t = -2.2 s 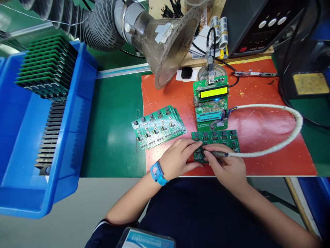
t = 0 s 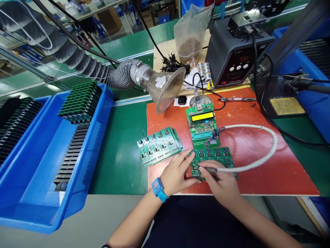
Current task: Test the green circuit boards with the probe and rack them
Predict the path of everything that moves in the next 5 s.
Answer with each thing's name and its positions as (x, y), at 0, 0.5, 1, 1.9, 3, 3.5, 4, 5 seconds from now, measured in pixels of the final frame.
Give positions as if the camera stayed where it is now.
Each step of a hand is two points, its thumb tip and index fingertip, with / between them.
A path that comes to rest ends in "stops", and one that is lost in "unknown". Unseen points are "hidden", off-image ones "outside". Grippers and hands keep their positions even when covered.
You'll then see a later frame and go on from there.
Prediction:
stack of green circuit boards: (160, 146) (160, 146) (160, 146) (160, 146) (158, 146) (163, 149) (122, 154) (71, 143)
left hand: (201, 185)/(197, 153) (200, 184)/(196, 152) (200, 183)/(196, 151) (201, 182)/(198, 148) (132, 155)/(128, 146) (143, 156)/(146, 152) (61, 185)/(85, 165) (42, 131)/(49, 132)
right hand: (203, 167)/(200, 167) (203, 168)/(200, 168) (203, 167)/(200, 167) (204, 168)/(200, 168) (183, 152)/(184, 139) unknown

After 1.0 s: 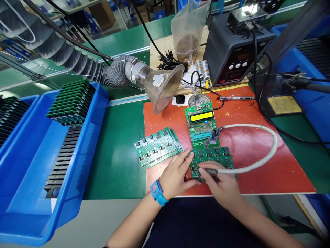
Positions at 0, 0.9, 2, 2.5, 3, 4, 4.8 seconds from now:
stack of green circuit boards: (158, 147) (158, 147) (156, 148) (162, 150) (118, 157) (63, 146) (66, 147)
left hand: (200, 185)/(196, 152) (201, 183)/(198, 149) (129, 158)/(125, 148) (141, 158)/(144, 154) (50, 196)/(78, 170) (30, 134)/(37, 134) (38, 139)/(37, 139)
right hand: (203, 169)/(200, 169) (204, 170)/(200, 169) (182, 153)/(184, 139) unknown

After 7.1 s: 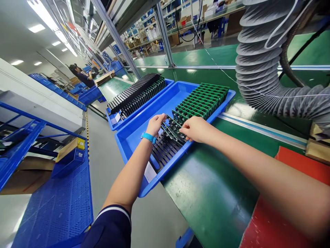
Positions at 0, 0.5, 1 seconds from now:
right hand: (181, 130)/(184, 136) (184, 126)/(187, 129) (178, 128)/(182, 125)

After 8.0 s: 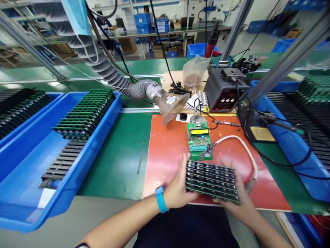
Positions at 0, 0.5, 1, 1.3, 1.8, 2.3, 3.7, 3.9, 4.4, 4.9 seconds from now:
test probe with white-wrapped cable: (251, 185) (251, 185) (251, 185) (265, 185) (254, 187) (254, 192) hidden (254, 192) stops
left hand: (197, 194)/(182, 155) (207, 181)/(197, 166) (202, 179)/(190, 154) (201, 203)/(202, 167) (200, 200)/(203, 166) (201, 203)/(201, 166) (198, 203)/(195, 179) stops
right hand: (214, 192)/(228, 165) (221, 182)/(219, 174) unknown

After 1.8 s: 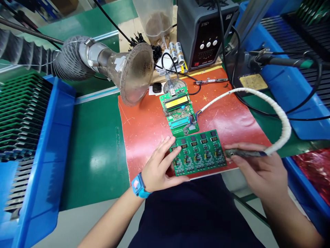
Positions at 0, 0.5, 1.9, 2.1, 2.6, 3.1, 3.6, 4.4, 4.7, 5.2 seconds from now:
test probe with white-wrapped cable: (245, 153) (245, 157) hidden (245, 157) (245, 157) (243, 158) (249, 158) (233, 159) stops
left hand: (188, 180)/(183, 147) (190, 183)/(181, 147) (186, 185)/(178, 161) stops

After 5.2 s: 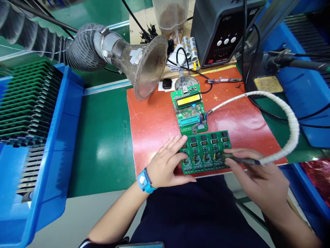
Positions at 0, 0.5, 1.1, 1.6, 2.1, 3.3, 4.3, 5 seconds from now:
test probe with white-wrapped cable: (242, 161) (243, 158) (242, 159) (242, 159) (245, 159) (228, 165) stops
left hand: (195, 183)/(187, 157) (216, 186)/(219, 151) (214, 179)/(217, 152) (193, 185)/(191, 143) (194, 181)/(192, 143) (193, 181)/(192, 145) (195, 173)/(203, 154) (200, 174)/(203, 155)
right hand: (228, 161)/(232, 157) (227, 162)/(232, 155) (227, 160)/(232, 156) (229, 161)/(234, 157) (230, 162)/(235, 157) (214, 162)/(218, 161) stops

